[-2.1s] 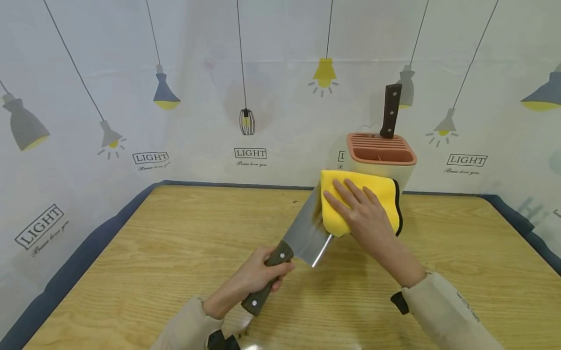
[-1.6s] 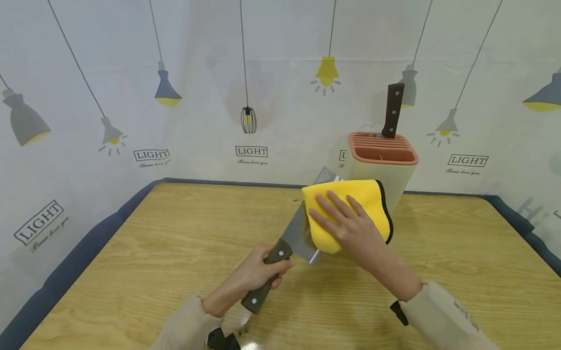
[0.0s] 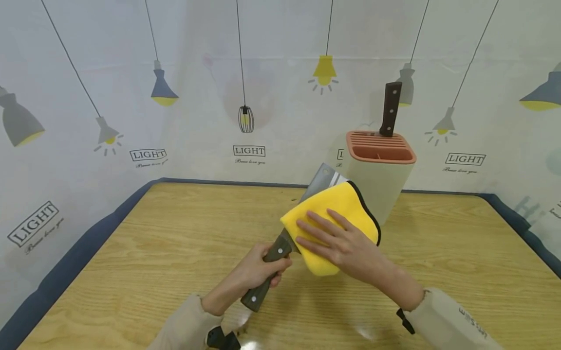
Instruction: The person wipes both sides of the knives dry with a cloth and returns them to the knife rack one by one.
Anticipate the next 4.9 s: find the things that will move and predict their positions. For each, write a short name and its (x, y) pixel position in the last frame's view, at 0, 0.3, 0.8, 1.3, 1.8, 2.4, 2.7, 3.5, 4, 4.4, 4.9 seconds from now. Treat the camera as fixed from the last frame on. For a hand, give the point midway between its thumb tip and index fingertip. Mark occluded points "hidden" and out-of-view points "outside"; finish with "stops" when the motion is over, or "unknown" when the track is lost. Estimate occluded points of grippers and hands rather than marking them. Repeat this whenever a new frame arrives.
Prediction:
steel cleaver with dark handle: (289, 238) (295, 233) (299, 232) (301, 231) (300, 231) (300, 231) (300, 230) (291, 233) (298, 229) stops
yellow cloth with black trim: (333, 227) (339, 219) (350, 209) (360, 203) (368, 198) (368, 202) (359, 211) (338, 228) (329, 236) (330, 234) (347, 217)
right hand: (312, 237) (318, 227) (328, 212) (336, 204) (342, 200) (342, 204) (333, 211) (313, 234) (306, 246) (307, 243) (325, 223)

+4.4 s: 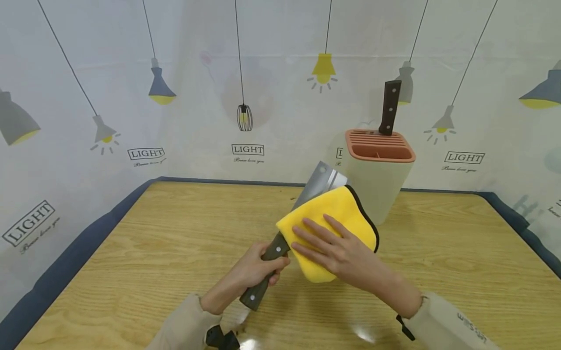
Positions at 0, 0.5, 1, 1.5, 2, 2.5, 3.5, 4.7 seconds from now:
yellow cloth with black trim: (330, 233) (346, 217) (359, 210) (372, 205) (373, 208) (358, 221) (331, 240) (362, 213)
right hand: (306, 242) (324, 223) (336, 209) (346, 202) (346, 204) (331, 218) (307, 248) (339, 215)

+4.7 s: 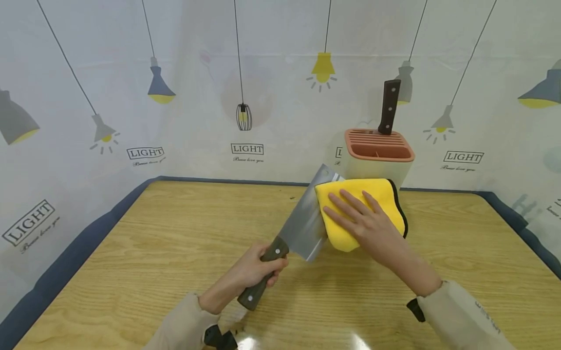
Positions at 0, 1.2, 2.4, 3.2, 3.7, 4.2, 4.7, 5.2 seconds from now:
yellow cloth with black trim: (361, 212) (380, 205) (345, 228) (335, 242) (341, 239) (359, 225) (378, 213) (385, 215)
right hand: (339, 214) (354, 202) (318, 232) (314, 250) (320, 246) (337, 230) (355, 215) (359, 213)

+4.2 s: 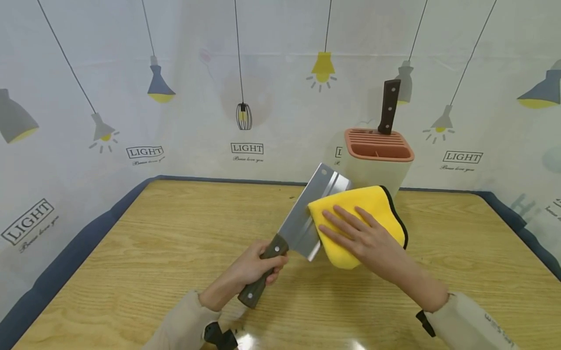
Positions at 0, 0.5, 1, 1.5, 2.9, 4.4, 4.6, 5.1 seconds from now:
yellow cloth with black trim: (359, 225) (378, 212) (385, 214) (371, 228) (343, 242) (382, 204) (386, 206) (391, 210)
right hand: (337, 230) (355, 214) (359, 213) (344, 227) (319, 251) (356, 207) (359, 209) (364, 212)

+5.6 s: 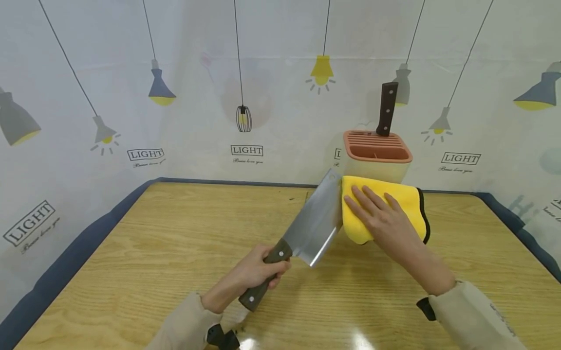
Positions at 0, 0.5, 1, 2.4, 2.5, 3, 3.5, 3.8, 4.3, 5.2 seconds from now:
yellow cloth with black trim: (384, 211) (372, 210) (366, 213) (368, 216) (364, 219) (346, 232) (338, 239) (341, 240) (354, 229) (377, 212)
right hand: (358, 209) (345, 208) (340, 212) (341, 214) (337, 217) (319, 235) (312, 244) (315, 247) (330, 231) (352, 215)

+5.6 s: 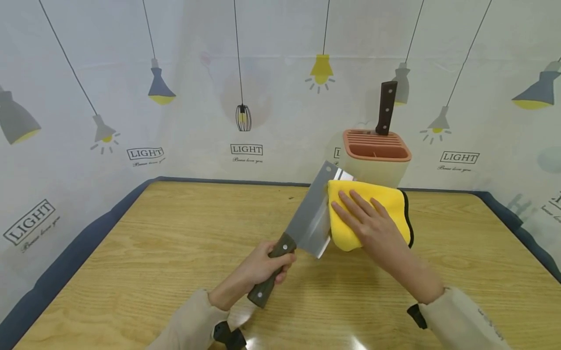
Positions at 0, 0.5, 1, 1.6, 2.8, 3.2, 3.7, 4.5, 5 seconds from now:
steel cleaver with dark handle: (305, 225) (304, 215) (308, 211) (306, 205) (291, 188) (289, 188) (291, 190) (299, 188) (301, 186)
yellow cloth with black trim: (370, 215) (356, 224) (341, 235) (327, 241) (320, 268) (318, 275) (321, 259) (326, 233) (328, 227)
left hand: (295, 255) (298, 240) (296, 231) (294, 226) (282, 212) (280, 210) (282, 214) (288, 210) (290, 213)
right hand: (345, 213) (332, 221) (318, 231) (302, 236) (294, 272) (293, 285) (296, 265) (306, 227) (307, 224)

